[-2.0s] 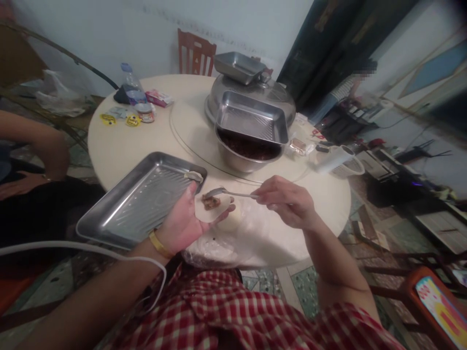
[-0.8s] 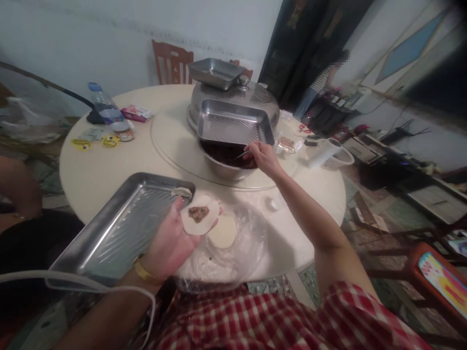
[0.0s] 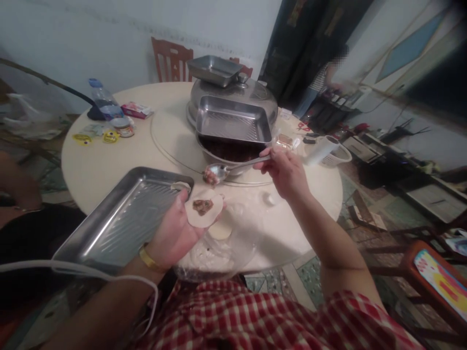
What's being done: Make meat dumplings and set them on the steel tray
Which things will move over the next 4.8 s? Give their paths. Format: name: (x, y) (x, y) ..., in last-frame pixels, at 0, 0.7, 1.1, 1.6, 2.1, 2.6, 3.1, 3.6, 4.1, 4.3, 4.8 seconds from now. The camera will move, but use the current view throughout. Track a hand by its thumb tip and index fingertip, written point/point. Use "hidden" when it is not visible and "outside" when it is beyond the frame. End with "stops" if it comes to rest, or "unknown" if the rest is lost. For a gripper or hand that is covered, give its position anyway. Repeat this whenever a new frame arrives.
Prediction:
metal spoon: (237, 165) (218, 196) (216, 195) (226, 184) (227, 181) (230, 180) (257, 144) hidden hidden hidden hidden
round dumpling wrapper with meat filling: (204, 207) (198, 212) (201, 213) (196, 210) (198, 209) (199, 207) (198, 208) (199, 212) (212, 228) (212, 235) (204, 236)
left hand: (188, 191)/(212, 188) (188, 196)/(210, 193) (200, 206)/(209, 197) (191, 200)/(207, 192) (196, 197)/(208, 189) (193, 196)/(208, 188) (192, 194)/(206, 191) (188, 196)/(208, 193) (191, 209)/(221, 206) (191, 213)/(223, 209) (182, 217)/(214, 210)
right hand: (272, 145)/(262, 156) (258, 194)/(243, 195) (257, 196)/(241, 196) (260, 168)/(250, 175) (256, 165)/(248, 174) (253, 158)/(248, 171) (262, 145)/(258, 150) (252, 162)/(253, 154) (231, 254)/(223, 257) (226, 258)/(220, 257) (210, 271)/(206, 267)

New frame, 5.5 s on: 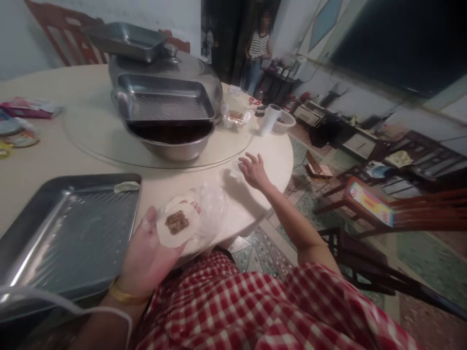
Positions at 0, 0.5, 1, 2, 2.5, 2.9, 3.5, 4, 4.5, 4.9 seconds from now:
round dumpling wrapper with meat filling: (177, 224) (175, 220) (157, 223) (146, 216) (152, 217) (152, 217) (155, 216) (164, 217) (173, 221) (170, 227)
left hand: (158, 209)/(183, 197) (150, 204)/(184, 195) (123, 209)/(165, 196) (104, 206)/(151, 189) (108, 205)/(154, 189) (113, 206)/(156, 188) (109, 206)/(153, 189) (121, 207)/(163, 188) (140, 206)/(176, 190) (142, 208)/(173, 196)
right hand: (240, 164)/(237, 162) (244, 170)/(229, 163) (194, 225)/(176, 211) (238, 165)/(236, 159) (185, 252)/(167, 241) (177, 262)/(160, 248) (237, 173)/(238, 163) (237, 167)/(236, 162) (189, 213)/(170, 193) (169, 223)/(151, 209)

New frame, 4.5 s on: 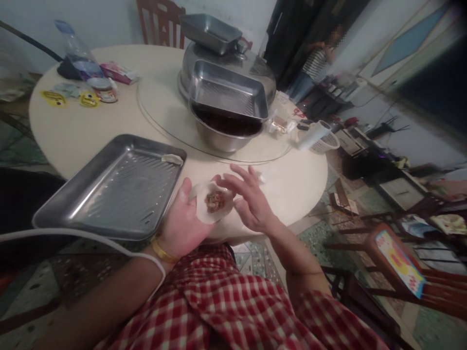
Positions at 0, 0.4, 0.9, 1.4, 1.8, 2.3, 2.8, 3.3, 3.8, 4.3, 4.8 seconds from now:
round dumpling wrapper with meat filling: (214, 201) (211, 206) (205, 209) (212, 201) (213, 198) (200, 192) (201, 194) (203, 204) (200, 193) (205, 197) (201, 195)
left hand: (193, 178)/(222, 175) (193, 181)/(222, 180) (188, 182)/(214, 183) (186, 179)/(215, 175) (188, 176)/(217, 173) (173, 176)/(204, 170) (172, 177)/(205, 173) (182, 180)/(212, 174) (171, 171)/(203, 168) (178, 170)/(211, 170) (173, 169)/(207, 167)
right hand: (236, 200)/(223, 176) (221, 202)/(203, 184) (210, 214)/(191, 193) (270, 168)/(268, 165) (256, 199)/(246, 176) (192, 249)/(185, 215) (191, 258)/(181, 224) (201, 200)/(192, 177) (222, 208)/(214, 205) (222, 205)/(219, 206) (221, 210)/(219, 211)

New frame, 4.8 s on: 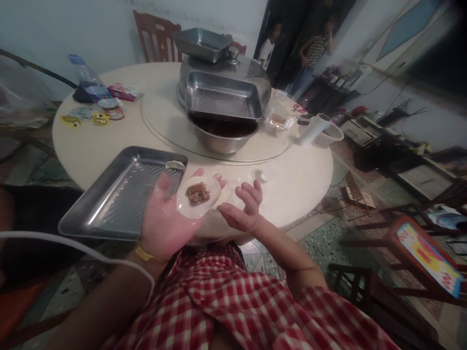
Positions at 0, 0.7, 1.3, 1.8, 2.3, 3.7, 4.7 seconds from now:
round dumpling wrapper with meat filling: (198, 195) (196, 193) (196, 196) (219, 209) (246, 225) (218, 204) (219, 205)
right hand: (219, 209)/(216, 210) (250, 192)/(234, 187) (282, 223)/(275, 223) (273, 234)/(268, 237) (302, 252)/(311, 244) (231, 222)/(229, 220) (231, 209)/(225, 215)

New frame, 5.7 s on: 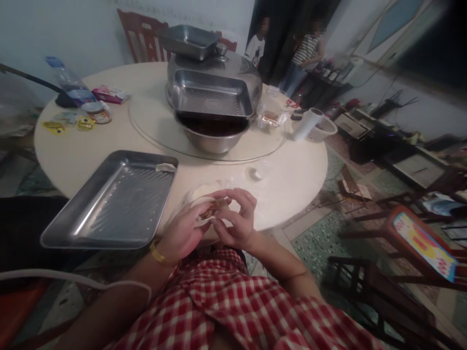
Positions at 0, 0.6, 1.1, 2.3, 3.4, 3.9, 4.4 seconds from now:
round dumpling wrapper with meat filling: (215, 209) (214, 212) (215, 206) (205, 209) (200, 211) stops
left hand: (214, 202)/(220, 198) (214, 201)/(227, 192) (208, 205)/(224, 187) (202, 203)/(203, 203) (198, 207)/(198, 211) (196, 207)/(198, 208) (194, 212)/(196, 209)
right hand: (216, 217)/(216, 216) (222, 205)/(223, 204) (220, 202)/(225, 192) (216, 201)/(209, 199) (202, 213)/(197, 207) (200, 213)/(198, 211) (201, 210)/(196, 208)

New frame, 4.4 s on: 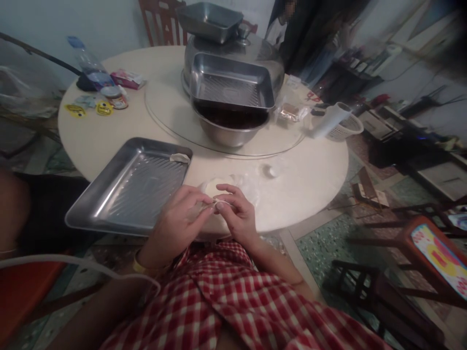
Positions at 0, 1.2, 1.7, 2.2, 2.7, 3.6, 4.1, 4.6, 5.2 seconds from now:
left hand: (211, 207)/(212, 204) (205, 208)/(207, 212) (206, 207)/(208, 210) (207, 204)/(205, 207) (204, 209)/(204, 209) (206, 209)/(203, 208) (197, 210)/(203, 209) (203, 209)/(205, 211) (205, 205)/(205, 207)
right hand: (217, 205)/(213, 202) (216, 209)/(213, 203) (213, 208)/(207, 208) (209, 212)/(207, 208) (215, 203)/(211, 207) stops

